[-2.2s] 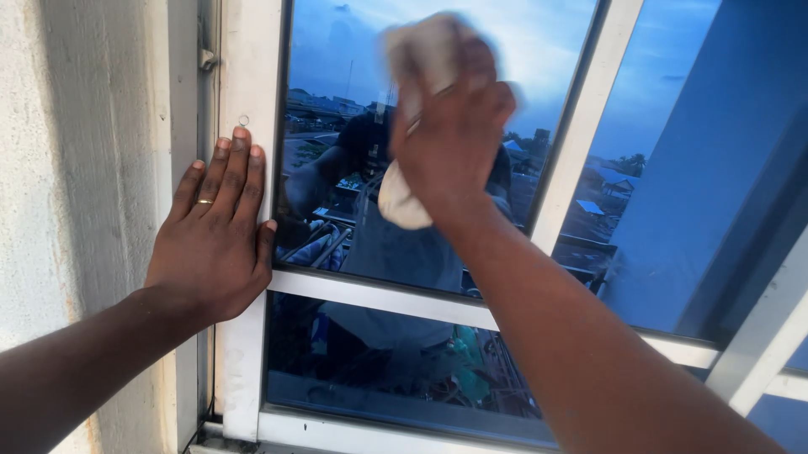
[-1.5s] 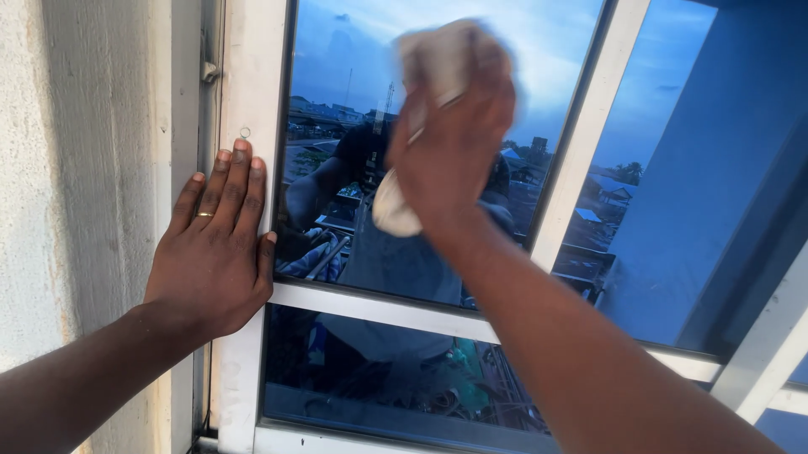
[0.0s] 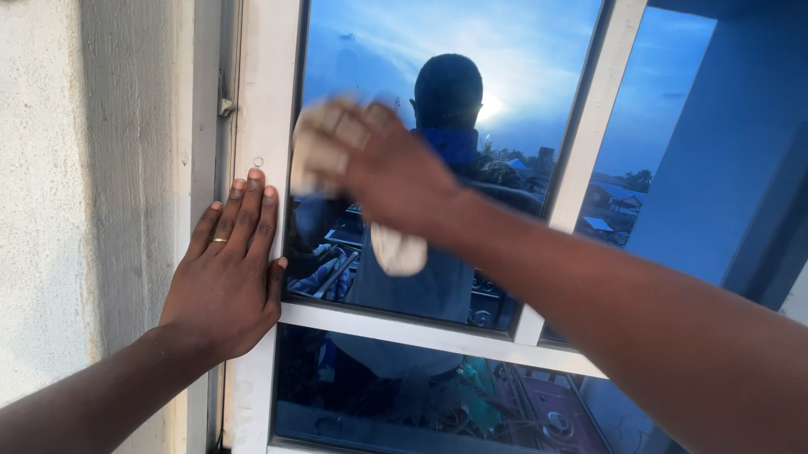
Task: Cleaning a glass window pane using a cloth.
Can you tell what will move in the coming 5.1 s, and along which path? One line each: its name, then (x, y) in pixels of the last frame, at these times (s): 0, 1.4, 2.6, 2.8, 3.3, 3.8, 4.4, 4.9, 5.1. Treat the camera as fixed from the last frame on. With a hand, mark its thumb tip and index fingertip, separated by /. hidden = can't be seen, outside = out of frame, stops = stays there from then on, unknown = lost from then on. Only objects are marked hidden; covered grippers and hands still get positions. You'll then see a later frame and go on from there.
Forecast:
off-white cleaning cloth: (338, 154) (456, 67) (416, 157) (349, 248) (363, 246) (471, 183) (479, 184) (483, 184) (477, 212)
left hand: (279, 259)/(265, 189) (274, 263)/(261, 193) (278, 263)/(267, 189) (279, 260)/(271, 185) (302, 278)/(283, 198) (346, 284)/(328, 210) (358, 283)/(344, 214) stops
right hand: (354, 175)/(312, 157) (424, 102)/(419, 58) (391, 186)/(389, 157) (366, 280)/(327, 264) (375, 293)/(340, 266) (442, 211)/(450, 170) (448, 208)/(461, 172) (454, 202)/(469, 169) (444, 239)/(459, 205)

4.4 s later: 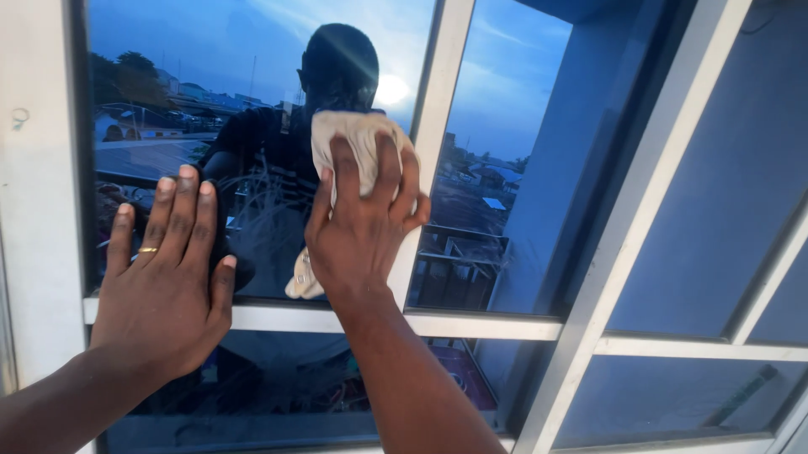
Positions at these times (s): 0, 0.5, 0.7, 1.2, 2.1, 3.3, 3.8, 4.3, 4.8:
off-white cleaning cloth: (357, 154) (362, 154) (359, 184) (359, 162) (304, 281) (270, 270) (305, 270) (176, 257) (323, 268)
left hand: (224, 264)/(201, 186) (223, 260)/(205, 184) (224, 264)/(209, 188) (229, 266)/(207, 188) (190, 304)/(165, 227) (188, 309)/(174, 237) (166, 303)/(94, 213) (143, 318)/(97, 224) (132, 309)/(98, 219)
right hand: (326, 180)/(337, 141) (333, 173)/(347, 138) (326, 212)/(339, 176) (333, 178)/(347, 142) (291, 333)/(280, 294) (283, 323)/(254, 292) (288, 319)/(289, 283) (140, 310)/(147, 277) (297, 315)/(306, 279)

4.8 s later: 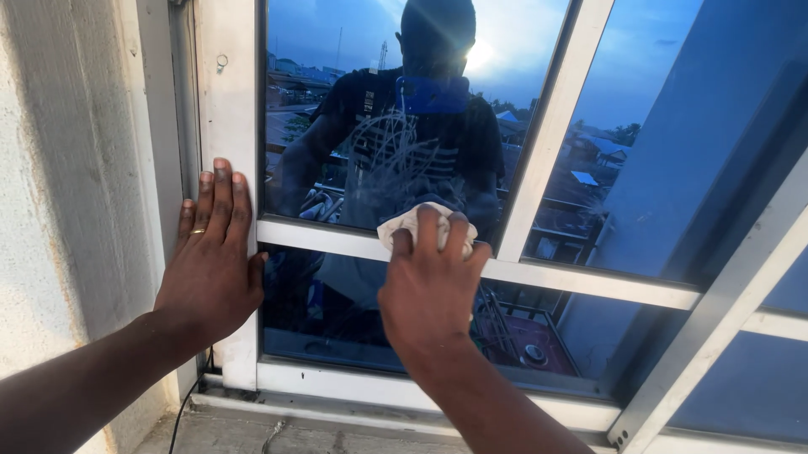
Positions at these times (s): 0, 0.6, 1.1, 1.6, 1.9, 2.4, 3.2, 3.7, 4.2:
off-white cleaning cloth: (425, 228) (322, 211) (473, 240) (332, 206) (294, 198) (474, 225) (302, 196) (463, 228) (384, 214)
left hand: (263, 251)/(240, 171) (259, 256)/(238, 176) (263, 256)/(241, 179) (256, 255)/(232, 177) (265, 261)/(235, 182) (261, 256)/(234, 178) (275, 267)/(231, 179) (255, 259)/(235, 177) (256, 253)/(237, 173)
right hand: (400, 270)/(409, 238) (302, 256)/(300, 228) (484, 287)/(462, 250) (311, 248)/(305, 218) (268, 245)/(266, 226) (485, 268)/(469, 246) (262, 238)/(267, 226) (474, 272)/(455, 248) (371, 257)/(365, 236)

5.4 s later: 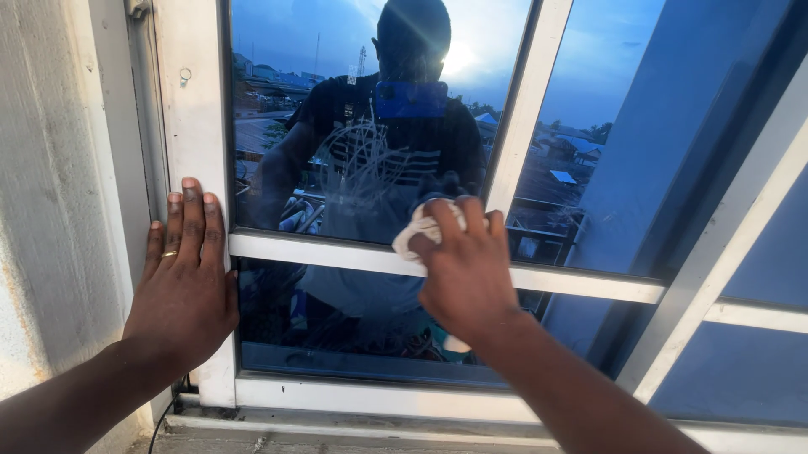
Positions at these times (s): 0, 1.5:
off-white cleaning cloth: (428, 228) (374, 246)
left hand: (232, 268)/(209, 191) (304, 277)/(297, 297)
right hand: (438, 274)/(420, 251) (378, 167)/(384, 152)

